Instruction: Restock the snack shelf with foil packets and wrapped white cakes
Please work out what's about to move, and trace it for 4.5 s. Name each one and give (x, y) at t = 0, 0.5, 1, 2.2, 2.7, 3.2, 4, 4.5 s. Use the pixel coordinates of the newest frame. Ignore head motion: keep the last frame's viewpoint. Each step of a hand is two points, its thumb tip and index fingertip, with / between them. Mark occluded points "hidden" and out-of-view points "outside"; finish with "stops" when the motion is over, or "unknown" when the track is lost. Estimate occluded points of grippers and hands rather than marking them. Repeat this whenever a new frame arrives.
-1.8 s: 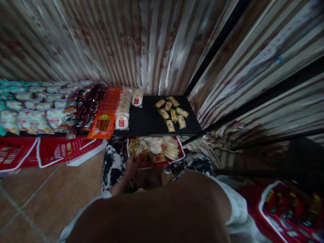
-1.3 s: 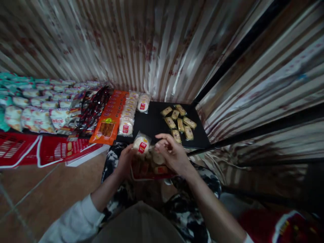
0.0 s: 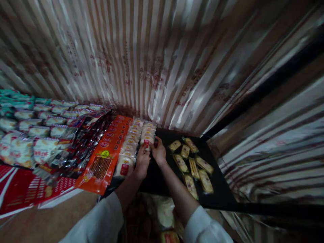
wrapped white cake with red label: hidden hidden hidden hidden (146, 208) (146, 208) (144, 213) (149, 174)
left hand: (149, 151)/(148, 143) (151, 154)/(151, 146) (156, 185)/(162, 185) (155, 203)/(153, 198) (144, 232)/(149, 215) (131, 226)/(136, 210) (136, 236)/(144, 207) (141, 200)/(146, 184)
right hand: (150, 143)/(155, 137) (153, 147)/(157, 140) (161, 235)/(152, 223) (168, 201)/(166, 193) (160, 229)/(160, 214) (162, 229)/(165, 211) outside/(141, 222) (153, 181)/(154, 182)

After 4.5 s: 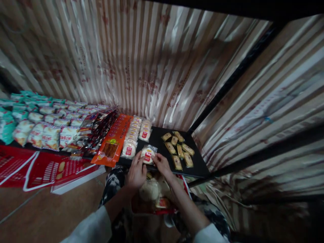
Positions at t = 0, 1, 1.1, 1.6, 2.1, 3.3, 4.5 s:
wrapped white cake with red label: (148, 155) (145, 139) (145, 139) (145, 138) (144, 138) (144, 138) hidden
wrapped white cake with red label: hidden hidden hidden hidden hidden (148, 193) (144, 138)
left hand: (143, 166)/(146, 157) (146, 153)/(146, 144) (146, 154)/(146, 145) (147, 155)/(146, 145) (148, 155)/(146, 146) (141, 192)/(141, 192) (150, 150)/(151, 145)
right hand: (151, 156)/(151, 158) (149, 139)/(151, 137) (149, 140)/(151, 137) (149, 140)/(151, 137) (149, 140)/(151, 138) (157, 192)/(154, 187) (149, 132)/(148, 131)

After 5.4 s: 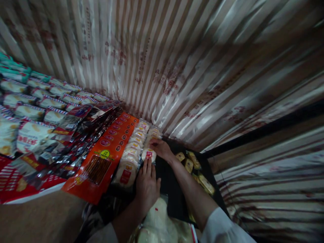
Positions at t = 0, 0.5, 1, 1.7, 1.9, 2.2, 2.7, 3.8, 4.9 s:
wrapped white cake with red label: (157, 212) (157, 212) (157, 212) (157, 212) (157, 212) (156, 212) (151, 215) (160, 217) (154, 177)
left hand: (158, 178)/(154, 166) (158, 178)/(155, 167) (156, 177)/(154, 167) (155, 177)/(159, 169) (155, 198)/(164, 190) (142, 233)/(146, 216) (143, 226)/(141, 205) (158, 229)/(157, 223) (152, 196)/(155, 179)
right hand: (150, 146)/(148, 147) (149, 145)/(148, 146) (152, 142)/(149, 139) (166, 170)/(161, 165) (173, 205)/(169, 196) (167, 226)/(166, 210) (157, 233)/(161, 214) (180, 232)/(177, 210) (161, 172)/(159, 171)

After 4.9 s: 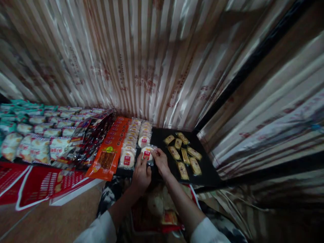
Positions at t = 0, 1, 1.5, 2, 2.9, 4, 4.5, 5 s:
wrapped white cake with red label: (147, 155) (143, 147) (143, 147) (143, 147) (143, 147) hidden hidden hidden
wrapped white cake with red label: hidden hidden (156, 197) (155, 207) (149, 168) (143, 152) stops
left hand: (147, 167)/(148, 156) (149, 172)/(153, 167) (149, 204)/(149, 193) (148, 213)/(153, 211) (144, 183)/(148, 172) (145, 170)/(145, 160) (159, 209)/(164, 200) (159, 208)/(163, 197)
right hand: (151, 150)/(151, 151) (154, 160)/(154, 155) (164, 210)/(161, 202) (170, 205)/(161, 206) (153, 171)/(154, 166) (152, 158)/(153, 153) (175, 197)/(173, 189) (170, 210)/(167, 194)

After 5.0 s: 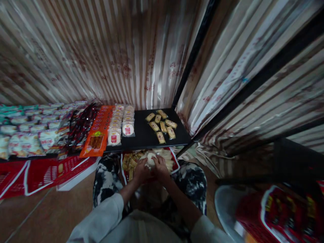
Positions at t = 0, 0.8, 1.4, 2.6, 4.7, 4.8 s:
wrapped white cake with red label: (151, 160) (144, 160) (133, 143) (127, 132) stops
left hand: (145, 167)/(149, 160) (139, 162)/(139, 156) (130, 147)/(129, 143) (129, 149)/(131, 142) (129, 159)/(128, 155) (128, 159)/(126, 154)
right hand: (155, 167)/(153, 157) (149, 155)/(148, 151) (136, 144)/(138, 142) (139, 139)/(138, 137) (136, 158)/(137, 160) (135, 160)/(136, 162)

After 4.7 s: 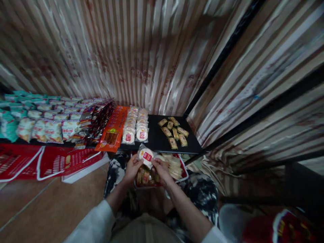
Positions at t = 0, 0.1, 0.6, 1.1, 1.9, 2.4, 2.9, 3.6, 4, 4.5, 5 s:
wrapped white cake with red label: (146, 156) (145, 157) (144, 157) (143, 141) (143, 137) stops
wrapped white cake with red label: hidden hidden hidden hidden hidden (159, 161) (159, 161) (155, 165) (145, 158) (132, 146) (129, 141)
left hand: (144, 159)/(141, 155) (143, 159)/(140, 154) (140, 156)/(141, 148) (139, 145)/(138, 136) (142, 149)/(144, 141) (145, 152)/(147, 145) (153, 172)/(159, 171) (149, 167)/(149, 159) (143, 163)/(141, 162) (127, 151)/(125, 143) (128, 146)/(127, 139)
right hand: (150, 159)/(151, 162) (149, 161)/(149, 164) (149, 156)/(149, 152) (148, 141)/(148, 140) (154, 146)/(152, 144) (171, 164)/(170, 160) (169, 159)/(167, 159) (162, 158)/(160, 159) (151, 157)/(152, 152) (135, 146)/(137, 147) (135, 139)/(135, 135)

